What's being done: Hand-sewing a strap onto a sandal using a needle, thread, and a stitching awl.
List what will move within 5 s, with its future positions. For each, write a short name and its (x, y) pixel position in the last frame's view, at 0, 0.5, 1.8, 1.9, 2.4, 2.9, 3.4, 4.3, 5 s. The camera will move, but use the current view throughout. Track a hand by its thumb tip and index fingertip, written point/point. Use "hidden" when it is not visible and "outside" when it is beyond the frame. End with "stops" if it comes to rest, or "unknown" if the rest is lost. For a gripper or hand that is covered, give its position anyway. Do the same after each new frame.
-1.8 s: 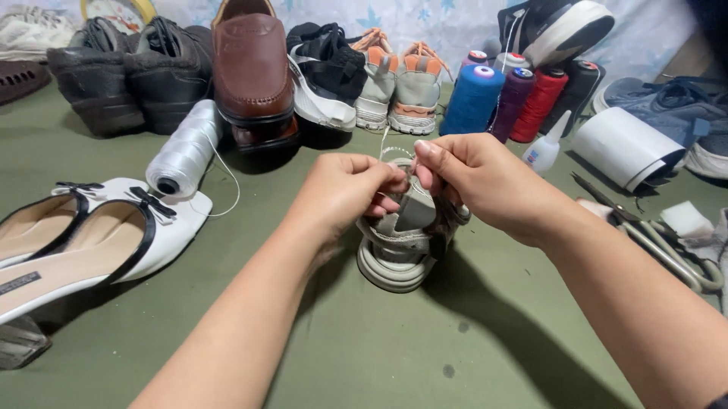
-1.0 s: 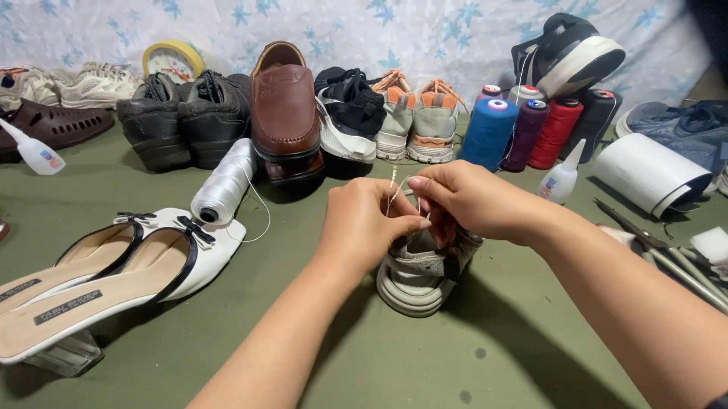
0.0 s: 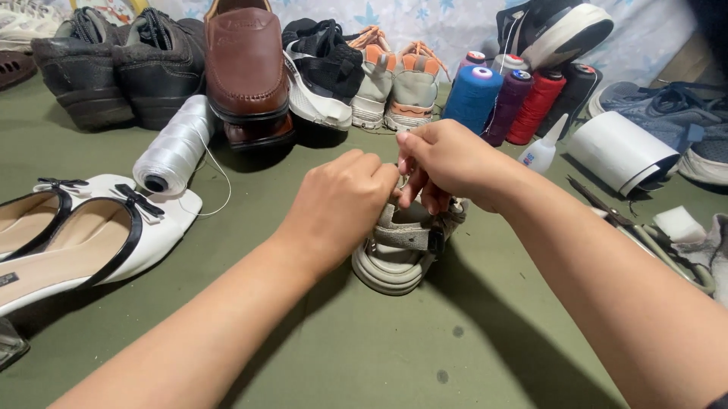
beige strap sandal: (400, 242) (397, 232) (397, 227) (395, 226) (397, 218) (393, 217) (393, 219) (390, 213) (397, 242)
length of white sewing thread: (402, 173) (394, 194) (388, 210) (386, 212) (352, 200) (357, 209) (358, 205) hidden (358, 190)
left hand: (379, 176)/(372, 195) (402, 181)/(389, 199) (382, 169)/(360, 159) (383, 167)/(358, 152) (373, 165)/(348, 161) (359, 169)/(340, 158) (362, 173)/(344, 159) (358, 172)/(345, 155) (369, 170)/(364, 175)
right hand: (401, 140)/(404, 176) (390, 209)/(396, 204) (407, 235)/(413, 238) (405, 238)/(399, 235) (450, 252)/(430, 261) (436, 247)/(422, 261) (422, 240)/(429, 259) (417, 234)/(420, 251) (426, 201)/(432, 201)

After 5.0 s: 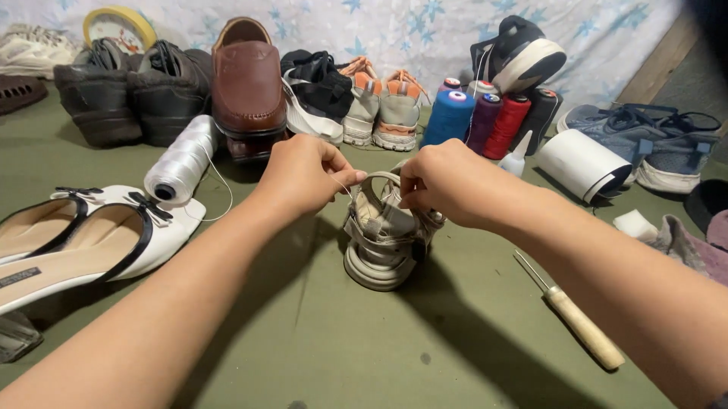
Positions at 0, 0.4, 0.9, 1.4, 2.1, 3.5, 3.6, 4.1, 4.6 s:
length of white sewing thread: (347, 191) (350, 200) (352, 199) (343, 203) (345, 205) (380, 208) (382, 207) (379, 211) (391, 244)
left hand: (356, 174)/(352, 178) (357, 182)/(354, 184) (353, 182)/(351, 184) (345, 187)/(344, 190) (383, 214)/(378, 163) (372, 204)/(363, 209) (372, 203)/(366, 211) (368, 206)/(364, 208) (360, 196)/(350, 190)
right hand: (407, 200)/(411, 200) (418, 221)/(419, 216) (376, 194)/(378, 215) (371, 204)/(366, 196) (370, 211)/(361, 204) (396, 217)/(393, 211) (395, 218)/(391, 213) (392, 219)/(394, 222) (397, 257)/(401, 258)

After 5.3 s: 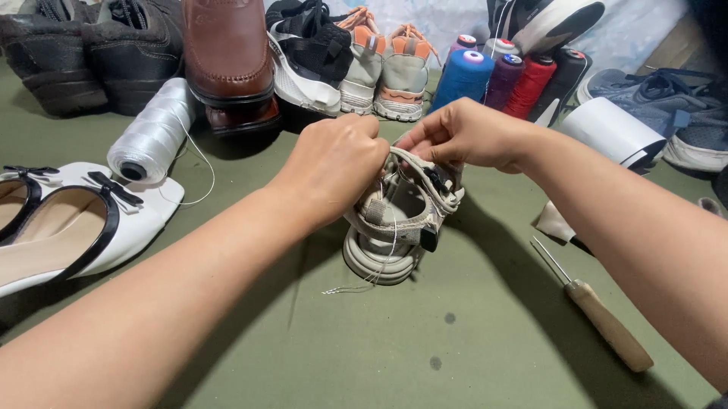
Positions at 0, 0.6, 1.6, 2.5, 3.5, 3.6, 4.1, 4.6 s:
length of white sewing thread: (392, 241) (393, 235) (412, 228) (421, 232) (349, 266) (348, 276) (342, 227) (348, 256)
left hand: (375, 151)/(361, 166) (377, 153)/(362, 165) (360, 233)/(379, 224) (358, 230)/(364, 232) (337, 264)/(340, 266) (338, 259)/(343, 265) (321, 215)/(330, 214) (332, 227)/(337, 231)
right hand: (413, 169)/(396, 158) (390, 184)/(382, 175) (388, 188)/(391, 190) (389, 191)/(399, 184) (398, 164)/(392, 163) (400, 158)/(393, 159) (402, 145)/(408, 151) (427, 168)/(411, 168)

